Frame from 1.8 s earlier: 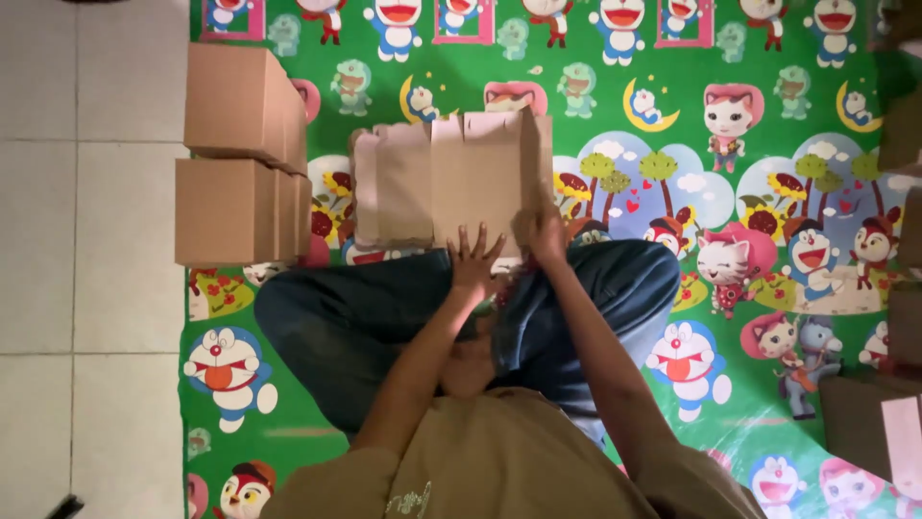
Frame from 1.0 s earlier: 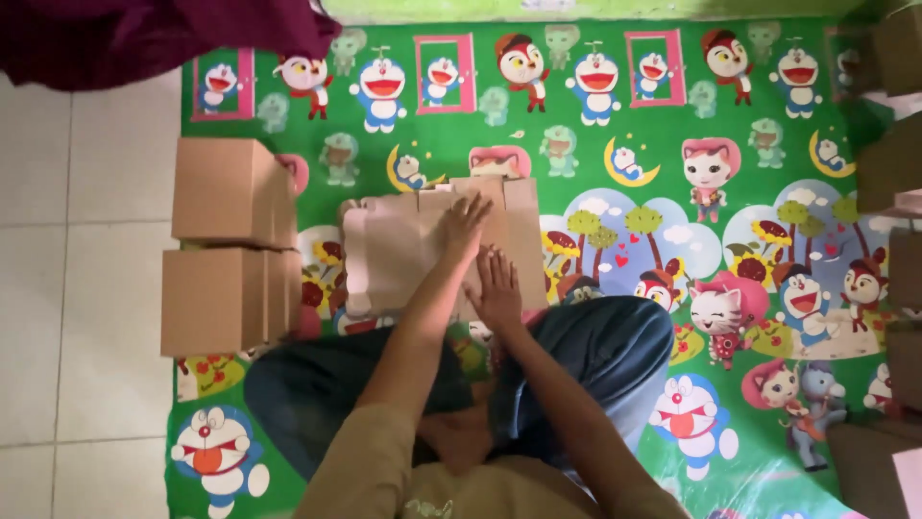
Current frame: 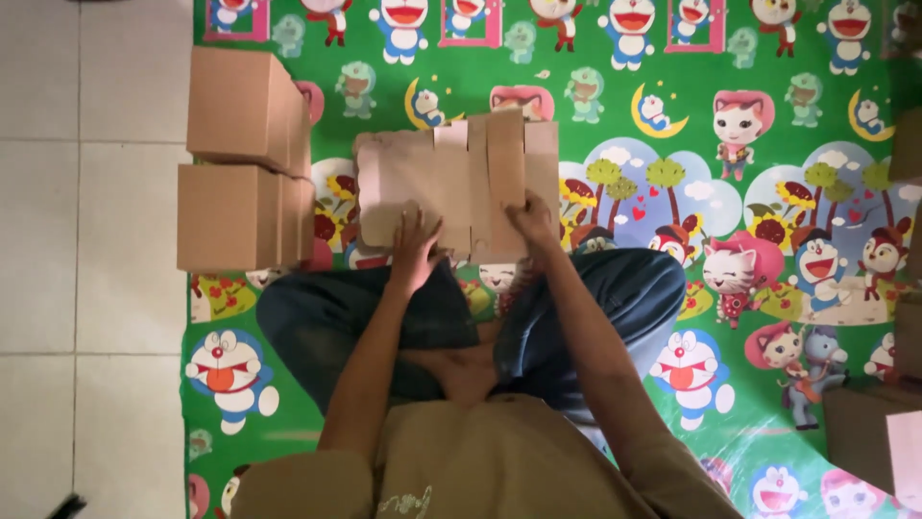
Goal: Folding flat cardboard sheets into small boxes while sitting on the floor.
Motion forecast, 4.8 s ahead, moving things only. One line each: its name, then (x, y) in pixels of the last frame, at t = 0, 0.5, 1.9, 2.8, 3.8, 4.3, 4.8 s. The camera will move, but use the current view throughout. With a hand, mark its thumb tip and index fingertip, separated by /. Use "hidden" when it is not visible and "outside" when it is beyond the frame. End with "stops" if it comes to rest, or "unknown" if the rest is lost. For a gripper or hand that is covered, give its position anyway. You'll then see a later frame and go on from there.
brown die-cut cardboard box blank: (447, 187) (446, 200) (448, 209) (445, 206) (447, 219) (444, 223) (438, 217)
left hand: (450, 256)/(445, 223) (450, 274)/(451, 244) (454, 257)/(452, 235) (475, 257)/(455, 216) (395, 255)/(412, 206) (388, 215)/(404, 194) (411, 260)/(397, 198)
right hand: (502, 210)/(513, 198) (512, 216)/(515, 203) (432, 238)/(457, 202) (465, 174)/(462, 145) (486, 253)/(519, 222) (479, 259)/(516, 224) (475, 253)/(504, 222)

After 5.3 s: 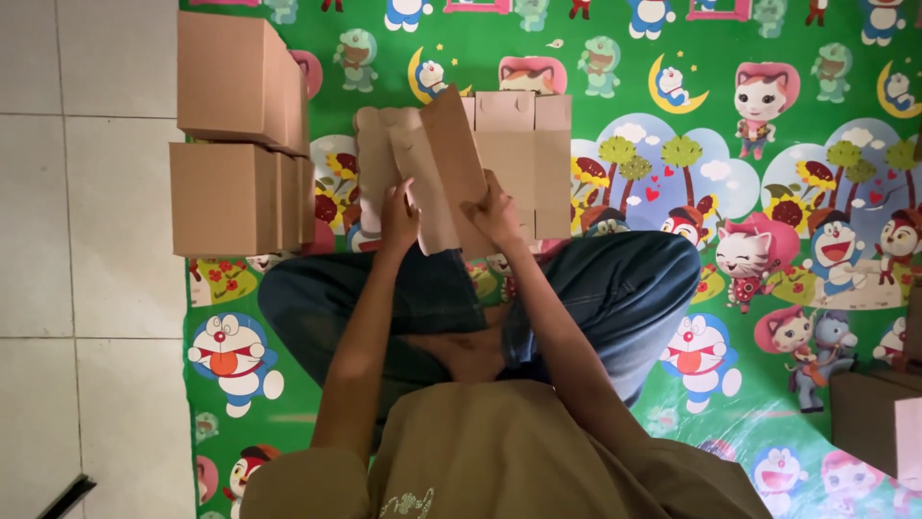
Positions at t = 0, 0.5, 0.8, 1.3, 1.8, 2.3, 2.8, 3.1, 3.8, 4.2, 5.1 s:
brown die-cut cardboard box blank: (439, 174) (443, 181) (443, 183) (455, 177) (476, 182) (480, 181) (483, 181) (481, 180) (463, 173) (466, 174) (475, 164)
left hand: (417, 213)/(411, 177) (420, 210)/(410, 179) (416, 217)/(402, 178) (420, 211)/(411, 197) (427, 209)/(414, 174) (421, 239)/(420, 167) (427, 239)/(419, 168) (435, 238)/(421, 166) (363, 201)/(356, 158) (465, 241)/(450, 197) (429, 222)/(456, 205)
right hand: (466, 207)/(478, 174) (466, 206)/(479, 171) (472, 206)/(473, 182) (450, 230)/(498, 189) (539, 207)/(561, 171) (539, 208)/(563, 172) (535, 208)/(562, 175) (533, 208)/(560, 187) (550, 205)/(567, 176) (548, 210)/(574, 169) (579, 199)/(597, 175)

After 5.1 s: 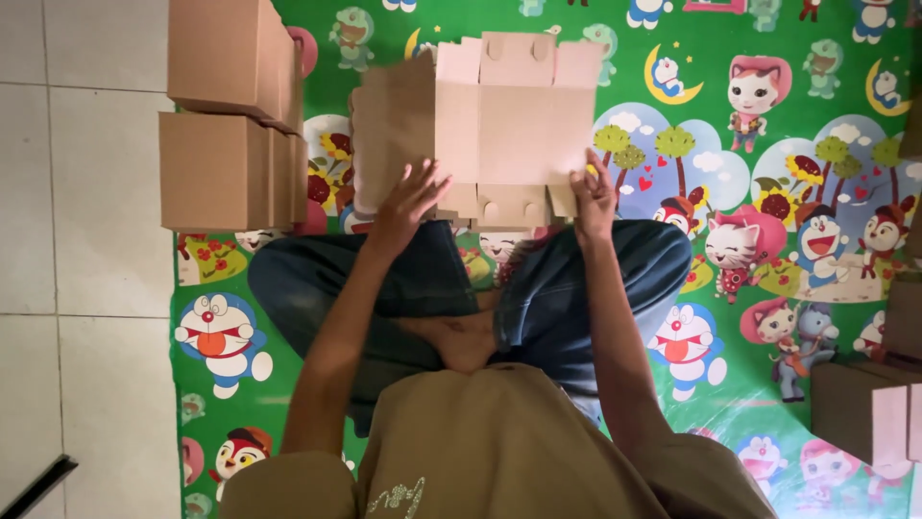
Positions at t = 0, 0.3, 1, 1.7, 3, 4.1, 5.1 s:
brown die-cut cardboard box blank: (473, 137) (452, 144) (453, 149) (449, 143) (453, 142) (459, 146) (449, 148)
left hand: (425, 194)/(452, 177) (419, 217)/(433, 195) (494, 198)/(486, 191) (495, 200)/(483, 173) (398, 208)/(403, 173) (410, 176)/(414, 150) (360, 177)/(362, 170)
right hand: (576, 176)/(594, 151) (531, 191)/(539, 158) (518, 180)/(520, 156) (501, 197)/(526, 174) (446, 206)/(449, 179) (419, 206)/(411, 183) (411, 200)/(388, 185)

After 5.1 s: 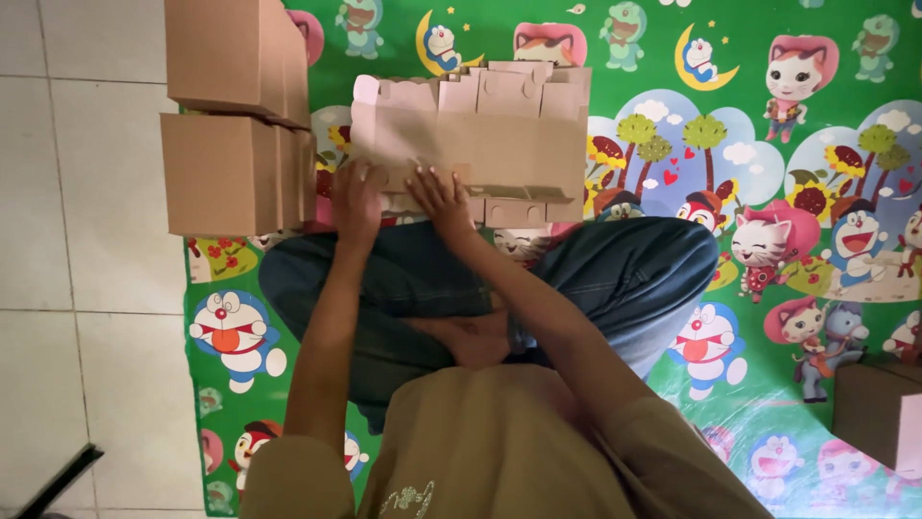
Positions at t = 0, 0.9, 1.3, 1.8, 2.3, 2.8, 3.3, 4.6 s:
brown die-cut cardboard box blank: (467, 143) (467, 145) (486, 138) (475, 140) (472, 147) (469, 134) (471, 145) (477, 148)
left hand: (374, 173)/(376, 166) (414, 231)/(392, 182) (367, 202)/(372, 168) (366, 186)/(361, 178) (370, 185)/(360, 180) (363, 171)/(360, 169) (374, 186)/(370, 186) (536, 192)/(562, 180)
right hand: (426, 195)/(402, 179) (416, 214)/(400, 184) (453, 207)/(423, 177) (494, 243)/(477, 224) (505, 246)/(507, 194) (523, 213)/(538, 174) (569, 188)/(560, 191) (574, 159)/(560, 76)

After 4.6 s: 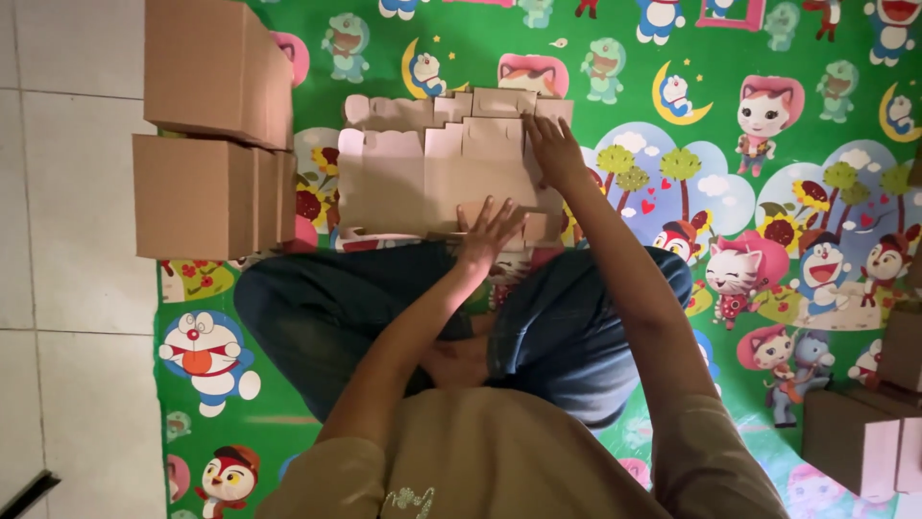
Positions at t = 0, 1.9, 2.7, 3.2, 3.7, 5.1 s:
brown die-cut cardboard box blank: (449, 182) (448, 170) (459, 172) (461, 175) (456, 160) (462, 161)
left hand: (508, 225)/(532, 215) (496, 211)/(525, 192) (503, 216)/(515, 203) (488, 231)/(488, 196) (484, 216)/(490, 193) (498, 213)/(498, 197)
right hand: (544, 194)/(529, 116) (530, 149)/(527, 144) (478, 182)/(476, 150) (477, 168)/(481, 158) (481, 179)/(488, 140) (444, 177)/(439, 139)

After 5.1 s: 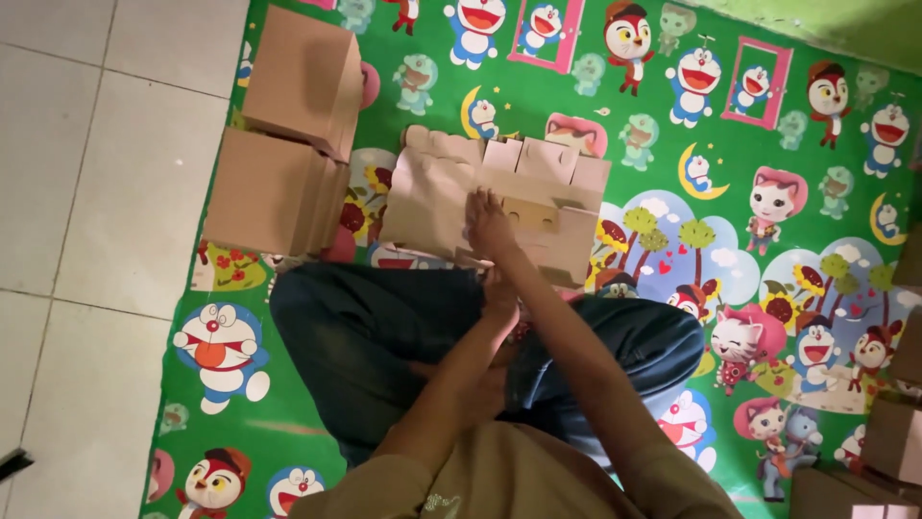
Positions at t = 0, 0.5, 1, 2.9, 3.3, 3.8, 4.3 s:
brown die-cut cardboard box blank: (484, 216) (481, 226) (473, 238) (480, 254) (485, 250) stops
left hand: (510, 269)/(511, 254) (485, 267)/(494, 249) (513, 310)/(503, 265) (497, 341)/(482, 328) (406, 230)/(393, 190) (397, 220)/(400, 206) (403, 222)/(400, 202)
right hand: (467, 230)/(468, 194) (461, 206)/(463, 183) (475, 228)/(485, 153) (445, 227)/(435, 184) (441, 239)/(440, 179) (433, 209)/(432, 186) (411, 241)/(410, 213)

